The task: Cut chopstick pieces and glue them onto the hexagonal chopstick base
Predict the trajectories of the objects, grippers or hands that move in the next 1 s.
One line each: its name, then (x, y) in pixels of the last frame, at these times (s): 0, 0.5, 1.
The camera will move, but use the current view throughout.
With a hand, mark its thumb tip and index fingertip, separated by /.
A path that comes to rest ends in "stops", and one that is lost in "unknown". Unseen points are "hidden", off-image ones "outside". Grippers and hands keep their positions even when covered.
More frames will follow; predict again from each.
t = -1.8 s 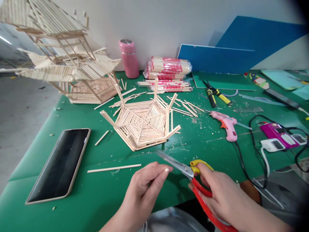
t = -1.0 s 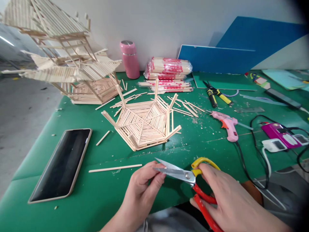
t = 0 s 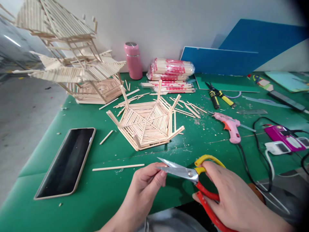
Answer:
left hand: (167, 171)/(166, 187) (166, 174)/(171, 180) (166, 172)/(170, 179)

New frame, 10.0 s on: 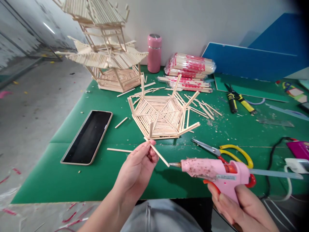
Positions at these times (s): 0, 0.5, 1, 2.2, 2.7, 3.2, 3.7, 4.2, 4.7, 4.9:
pink hot glue gun: hidden (267, 146) hidden (243, 136) stops
short chopstick piece: (157, 152) (158, 154) (142, 159) hidden hidden (162, 181) (213, 97) (179, 98) (177, 88) (171, 84)
hexagonal chopstick base: (161, 115) (161, 115) (161, 115) (161, 115) (161, 115) (161, 115) (159, 116) (158, 117) (157, 115) (155, 113)
left hand: (149, 143)/(154, 142) (153, 144)/(156, 143) (143, 153)/(148, 158) (175, 172)/(169, 183) (169, 172)/(173, 179) (160, 166)/(164, 176) (151, 141)/(153, 139) (150, 138)/(151, 140) (145, 130)/(149, 133) (144, 126)/(146, 129)

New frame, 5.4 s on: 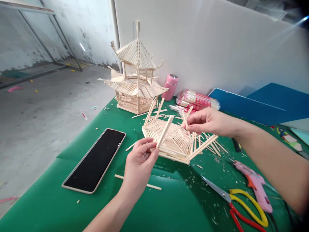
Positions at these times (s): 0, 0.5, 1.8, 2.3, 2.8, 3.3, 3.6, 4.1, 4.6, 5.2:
short chopstick piece: (185, 122) (182, 127) hidden hidden hidden hidden hidden hidden hidden (180, 134)
hexagonal chopstick base: (170, 137) (169, 132) (168, 132) (169, 132) (170, 131) (169, 132) (168, 134) (167, 134) (167, 134) (178, 131)
left hand: (161, 149)/(161, 147) (157, 141)/(158, 140) (157, 143)/(157, 141) (159, 143)/(158, 141) (159, 143)/(157, 141) (159, 143)/(157, 141) (159, 145)/(158, 143) (159, 145)/(159, 144) (159, 146)/(158, 144) (164, 137)/(160, 131)
right hand: (188, 131)/(187, 134) (188, 134)/(189, 139) (179, 141)/(184, 149) (183, 140)/(186, 148) (181, 140)/(183, 149) (183, 140)/(186, 149) (179, 143)/(184, 149) (178, 144)/(183, 151) (178, 144)/(184, 151) (191, 165)/(183, 163)

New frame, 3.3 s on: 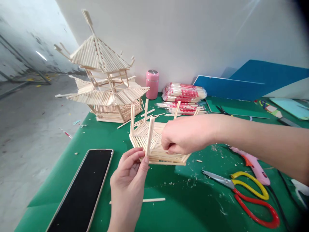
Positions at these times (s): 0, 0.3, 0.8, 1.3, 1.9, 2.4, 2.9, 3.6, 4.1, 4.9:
hexagonal chopstick base: (158, 142) (159, 143) (157, 144) (158, 143) (167, 138) (173, 137) (180, 133) (178, 131) stops
left hand: (150, 157)/(148, 154) (150, 159)/(149, 156) (151, 159)/(150, 157) (151, 160)/(149, 158) (152, 150)/(147, 143) (158, 156)/(149, 144) (194, 142)/(197, 138) (192, 139)/(191, 143) (189, 140)/(189, 144) (186, 142)/(187, 147)
right hand: (175, 148)/(181, 156) (172, 150)/(179, 155) (171, 153)/(178, 158) (171, 153)/(179, 159) (190, 172)/(182, 170) (187, 151)/(179, 153) (187, 152)/(189, 165) (184, 155)/(191, 168) stops

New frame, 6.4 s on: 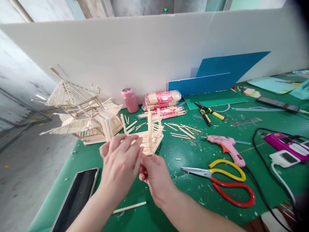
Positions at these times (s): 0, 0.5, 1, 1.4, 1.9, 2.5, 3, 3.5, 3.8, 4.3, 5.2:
short chopstick piece: hidden (132, 144) (132, 139) (134, 140) (136, 138) (136, 136) (135, 137) (138, 143) hidden hidden hidden
hexagonal chopstick base: (140, 142) (137, 143) (137, 139) (133, 140) (133, 142) (137, 136) (137, 139) (131, 146) (125, 149) stops
left hand: (140, 148)/(144, 141) (111, 160)/(106, 153) (119, 147)/(109, 139) (114, 149)/(114, 140) (119, 143)/(122, 139) (119, 145)/(103, 136) (125, 150)/(111, 141) (125, 156)/(125, 152) (125, 158)/(126, 159) (120, 158)/(124, 156) (123, 160)/(125, 159)
right hand: (138, 153)/(140, 163) (141, 153)/(135, 155) (140, 147)/(135, 149) (141, 146)/(136, 150) (141, 146)/(139, 151) (144, 140)/(140, 146) (145, 144)/(140, 149) (132, 165)/(128, 161) (130, 151)/(128, 148) (131, 152)/(129, 152) (139, 153)/(131, 143)

